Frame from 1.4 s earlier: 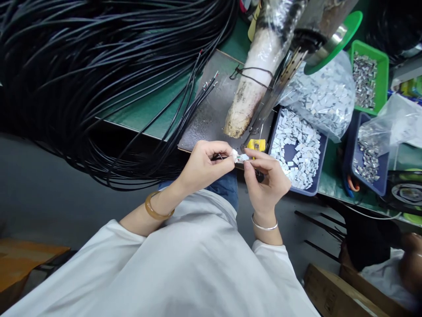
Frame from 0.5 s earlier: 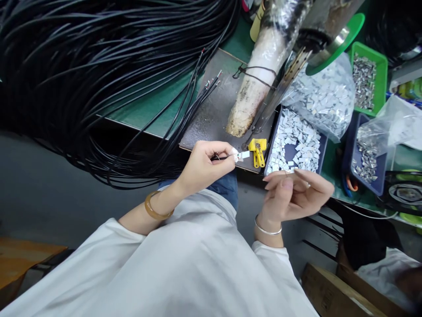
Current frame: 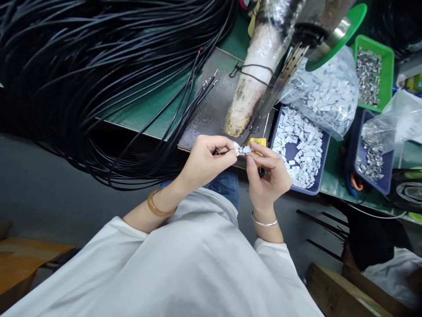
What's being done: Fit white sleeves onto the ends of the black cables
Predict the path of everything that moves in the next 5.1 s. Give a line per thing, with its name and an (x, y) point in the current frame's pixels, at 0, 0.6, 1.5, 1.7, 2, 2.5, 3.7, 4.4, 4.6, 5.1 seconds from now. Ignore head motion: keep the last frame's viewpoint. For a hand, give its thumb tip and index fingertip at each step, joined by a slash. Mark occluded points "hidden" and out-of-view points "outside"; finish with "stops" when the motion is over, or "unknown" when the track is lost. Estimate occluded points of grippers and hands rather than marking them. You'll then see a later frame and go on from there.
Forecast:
black cable: (222, 151) (223, 152) (226, 171) (224, 182) hidden hidden hidden hidden hidden hidden
black cable: hidden hidden hidden hidden hidden (232, 173) (222, 165) (221, 160) stops
small white sleeve: (246, 150) (247, 150) (249, 170) (239, 184) hidden hidden hidden hidden hidden hidden
small white sleeve: hidden hidden hidden hidden hidden (289, 150) (248, 158) (256, 164) (248, 159) (248, 154)
left hand: (236, 152)/(237, 161) (239, 151)/(237, 161) (239, 170)/(238, 181) (222, 171)/(226, 175) (202, 175)/(200, 172) (239, 173)/(239, 171) (241, 167)/(238, 170) (242, 161)/(240, 165) stops

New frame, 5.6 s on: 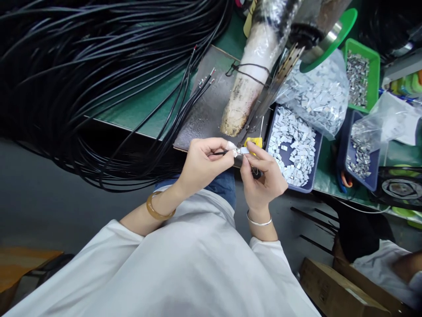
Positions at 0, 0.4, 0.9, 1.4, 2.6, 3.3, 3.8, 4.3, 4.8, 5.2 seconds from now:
bunch of black cables: (189, 101) (189, 101) (189, 101) (189, 101) (189, 101) (189, 101) (189, 101) (158, 146) (225, 196) (204, 147)
thin metal pick with black handle: (254, 170) (255, 168) (254, 170) (252, 165) (251, 173) (263, 172) hidden hidden hidden hidden
left hand: (235, 154)/(237, 156) (236, 148)/(237, 152) (234, 153)/(236, 157) (234, 150)/(237, 156) (234, 155)/(234, 162) (235, 162)/(238, 168) (195, 119)/(188, 101) (174, 164)/(178, 155) (232, 203)/(229, 204) (223, 157)/(217, 154)
right hand: (243, 161)/(244, 161) (241, 158)/(242, 156) (241, 161)/(243, 161) (241, 155)/(242, 156) (242, 161)/(242, 162) (252, 164)/(253, 163) (288, 173)/(305, 167) (269, 166)/(275, 161) (283, 150)/(284, 154) (302, 149)/(301, 155)

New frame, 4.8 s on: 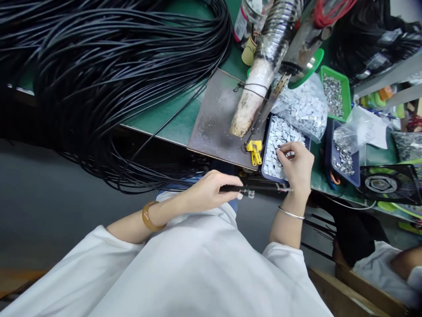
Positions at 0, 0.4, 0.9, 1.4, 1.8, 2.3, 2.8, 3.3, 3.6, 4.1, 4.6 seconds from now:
bunch of black cables: (234, 188) (217, 146) (231, 152) (231, 155) (226, 151) (224, 150) (226, 154) (224, 153) (221, 150) (223, 146) (224, 142)
small white sleeve: hidden (288, 154) (249, 153) (247, 156) (262, 151) (252, 154) (247, 151) (264, 153) (247, 157) (247, 152) (249, 145)
left hand: (240, 194)/(238, 196) (235, 152)/(228, 152) (252, 160)/(238, 167) (254, 170)/(240, 175) (247, 159)/(241, 166) (242, 156)/(237, 162) (243, 161)/(238, 167) (242, 161)/(240, 164) (243, 156)/(240, 160) (243, 152)/(234, 160) (241, 146)/(237, 155)
right hand: (280, 152)/(280, 155) (295, 148)/(295, 153) (250, 160)/(249, 159) (247, 163)/(247, 162) (266, 159)/(264, 157) (258, 162)/(258, 161) (247, 164)/(246, 161) (260, 163)/(263, 160) (252, 167)/(255, 163) (246, 166)/(248, 168) (249, 161)/(251, 163)

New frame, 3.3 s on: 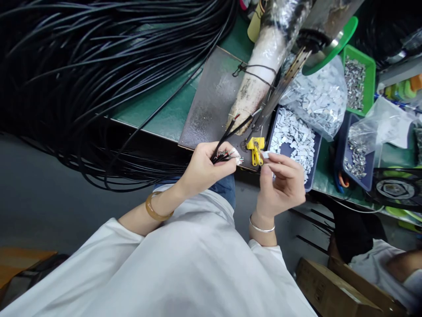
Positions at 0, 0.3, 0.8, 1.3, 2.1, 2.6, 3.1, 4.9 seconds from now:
bunch of black cables: (218, 152) (214, 150) (216, 146) (217, 140) (217, 142) (217, 142) (218, 144) (223, 169)
small white sleeve: (265, 155) (245, 159) (245, 152) (248, 144) (247, 147) (246, 147) (246, 150) (244, 170)
left hand: (239, 163)/(236, 167) (240, 158)/(236, 162) (240, 153)/(229, 161) (238, 145)/(233, 156) (239, 149)/(234, 158) (236, 150)/(229, 161) (236, 152)/(229, 162) (236, 170)/(229, 182)
right hand: (259, 166)/(263, 165) (250, 170)/(253, 168) (243, 168)/(245, 172) (247, 163)/(250, 165) (246, 163)/(248, 165) (246, 162)/(247, 163) (245, 161)/(247, 161) (330, 181)/(357, 180)

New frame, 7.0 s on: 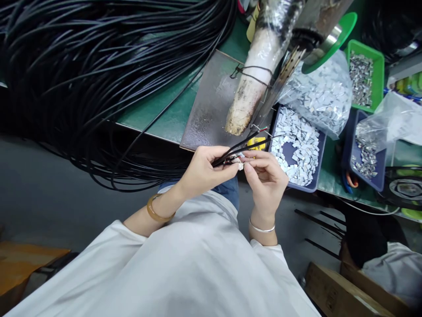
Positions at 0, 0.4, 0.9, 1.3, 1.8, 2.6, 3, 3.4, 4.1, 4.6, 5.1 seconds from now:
bunch of black cables: (224, 157) (221, 152) (221, 148) (221, 145) (220, 148) (220, 143) stops
small white sleeve: (241, 156) (247, 159) (246, 149) (249, 144) (246, 149) (248, 146) (247, 148) (247, 148) (248, 147) (247, 150) (248, 145)
left hand: (244, 167)/(239, 168) (242, 161)/(237, 164) (241, 151)/(235, 161) (240, 146)/(234, 156) (240, 151)/(233, 161) (239, 149)/(236, 157) (237, 150)/(233, 159) (237, 150)/(236, 158) (238, 151)/(241, 156) stops
right hand: (244, 165)/(243, 166) (251, 170)/(251, 167) (244, 162)/(245, 163) (245, 158)/(244, 158) (247, 159)/(248, 157) (244, 158)/(246, 157) (244, 156)/(247, 156) (259, 156)/(264, 155) (247, 157)/(250, 156) (247, 160)/(250, 160) (246, 155)/(247, 156)

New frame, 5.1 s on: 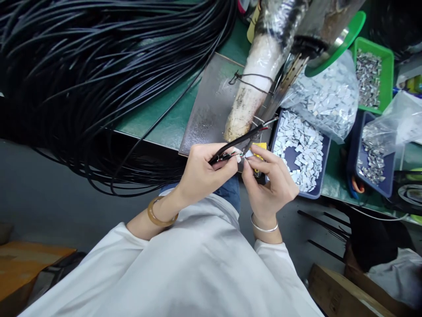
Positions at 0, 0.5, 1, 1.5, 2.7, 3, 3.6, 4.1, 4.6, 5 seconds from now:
bunch of black cables: (221, 153) (221, 152) (221, 153) (222, 177) (222, 160) (227, 167) stops
small white sleeve: hidden hidden hidden hidden (279, 178) (247, 165) (246, 163) stops
left hand: (239, 159)/(240, 165) (236, 159)/(233, 168) (236, 160)/(234, 168) (231, 176)/(232, 183) (250, 170)/(238, 172) (249, 175)/(242, 177) (243, 170)/(237, 177) (245, 173)/(241, 177) (241, 173)/(238, 178) (245, 174)/(237, 181)

